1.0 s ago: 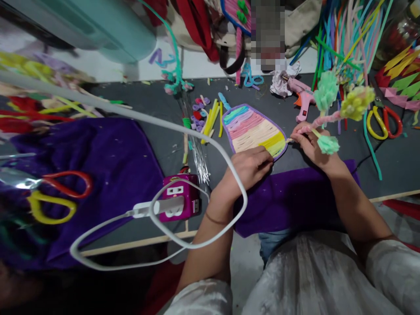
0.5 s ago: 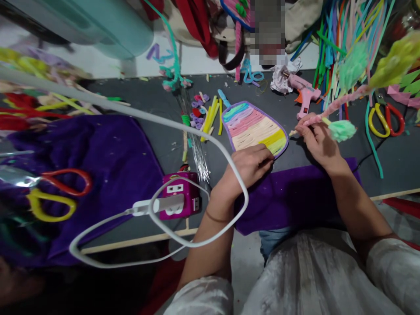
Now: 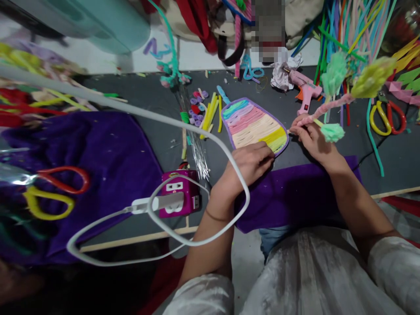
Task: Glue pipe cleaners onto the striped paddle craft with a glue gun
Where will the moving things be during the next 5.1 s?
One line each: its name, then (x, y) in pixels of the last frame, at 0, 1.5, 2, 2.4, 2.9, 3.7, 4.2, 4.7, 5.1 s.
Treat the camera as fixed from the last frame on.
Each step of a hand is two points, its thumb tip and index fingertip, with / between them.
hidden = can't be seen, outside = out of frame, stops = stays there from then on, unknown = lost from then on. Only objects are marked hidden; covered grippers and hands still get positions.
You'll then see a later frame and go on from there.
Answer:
pink pipe-cleaner flower stem with green leaves and yellow bud: (336, 103) (337, 125) (339, 105) (331, 109) (334, 90) (322, 69) (326, 76) (318, 86) (316, 89)
left hand: (271, 158)/(272, 160) (271, 158)/(273, 160) (272, 156)/(274, 158) (271, 155)/(274, 157) (271, 151)/(273, 155) (270, 148)/(276, 154) stops
right hand: (289, 126)/(291, 132) (292, 124)/(293, 128) (287, 116)/(288, 120) (287, 115)/(287, 119) (283, 104)/(284, 107) (279, 105)/(281, 107) (278, 99)/(280, 101) (273, 100)/(276, 104) (272, 99)/(275, 103)

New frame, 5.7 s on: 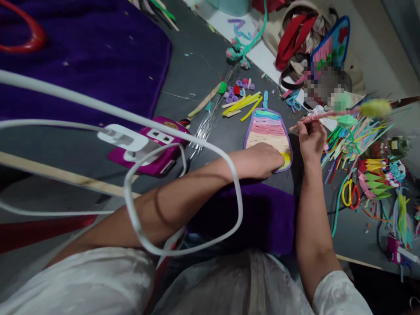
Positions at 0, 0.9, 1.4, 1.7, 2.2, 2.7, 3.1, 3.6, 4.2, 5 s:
pink pipe-cleaner flower stem with green leaves and yellow bud: (340, 114) (332, 122) (336, 120) (334, 122) (329, 125) (325, 134) (328, 134) (331, 132) (342, 120) (295, 93)
right hand: (300, 122)/(300, 125) (294, 122)/(295, 126) (295, 122)/(295, 125) (295, 121)/(294, 125) (292, 121)/(291, 125) (295, 118)/(294, 123) (295, 118)/(294, 123) (295, 118)/(295, 122) (302, 119)/(301, 121) (302, 111)/(294, 114)

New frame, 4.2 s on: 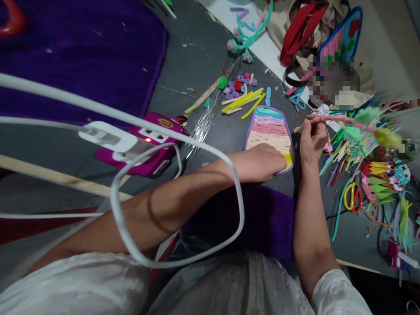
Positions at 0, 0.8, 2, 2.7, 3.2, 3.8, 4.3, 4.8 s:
pink pipe-cleaner flower stem with green leaves and yellow bud: (349, 122) (300, 92) (246, 50) stops
scissors with yellow and red handles: (354, 192) (354, 192) (354, 192) (349, 193) (415, 217) (341, 128) (323, 126) (319, 126)
left hand: (270, 170)/(273, 175) (268, 172)/(271, 175) (263, 175)/(265, 176) (265, 175)/(265, 176) stops
right hand: (307, 119)/(305, 121) (308, 111)/(298, 114) (306, 131)/(301, 122) (346, 199)/(349, 194) (397, 214)/(396, 205) (334, 119)/(333, 114) (310, 117)/(320, 119) (306, 119)/(318, 120)

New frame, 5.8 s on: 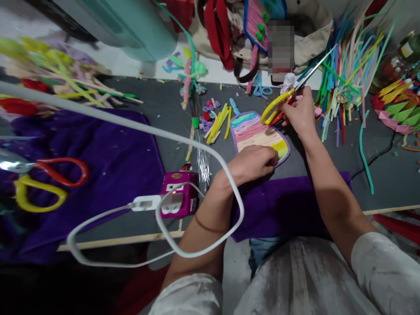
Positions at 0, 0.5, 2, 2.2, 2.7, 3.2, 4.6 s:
scissors with yellow and red handles: (290, 94) (294, 93) (291, 93) (285, 93) (286, 95) (288, 97) (302, 109)
right hand: (273, 96)/(287, 89) (274, 97)/(288, 90) (269, 97)/(285, 88) (265, 101)/(280, 88) (267, 106)/(282, 93) (270, 106)/(282, 91) (278, 119)/(292, 102)

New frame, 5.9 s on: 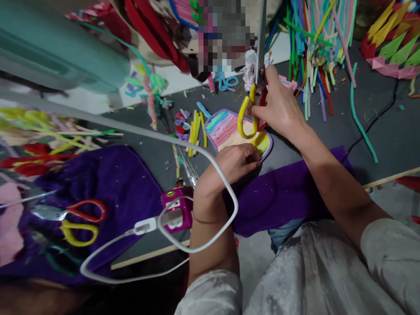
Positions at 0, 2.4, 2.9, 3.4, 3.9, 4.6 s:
scissors with yellow and red handles: (256, 90) hidden (267, 103) (265, 104) (263, 105) (260, 106)

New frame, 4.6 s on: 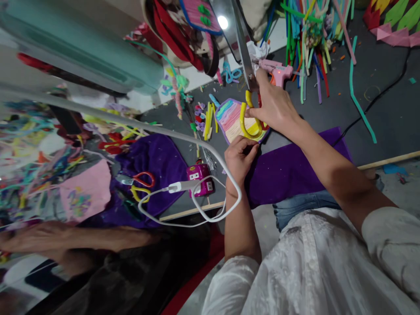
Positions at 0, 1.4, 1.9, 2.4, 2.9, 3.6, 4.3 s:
scissors with yellow and red handles: (250, 90) (245, 98) (246, 95) (334, 42) (358, 82) (352, 77) (352, 77)
right hand: (250, 111)/(250, 86) (246, 118)/(247, 92) (242, 117)/(244, 95) (325, 50)/(340, 42) (358, 76)/(360, 65) (262, 131)/(262, 135) (267, 127)/(263, 132)

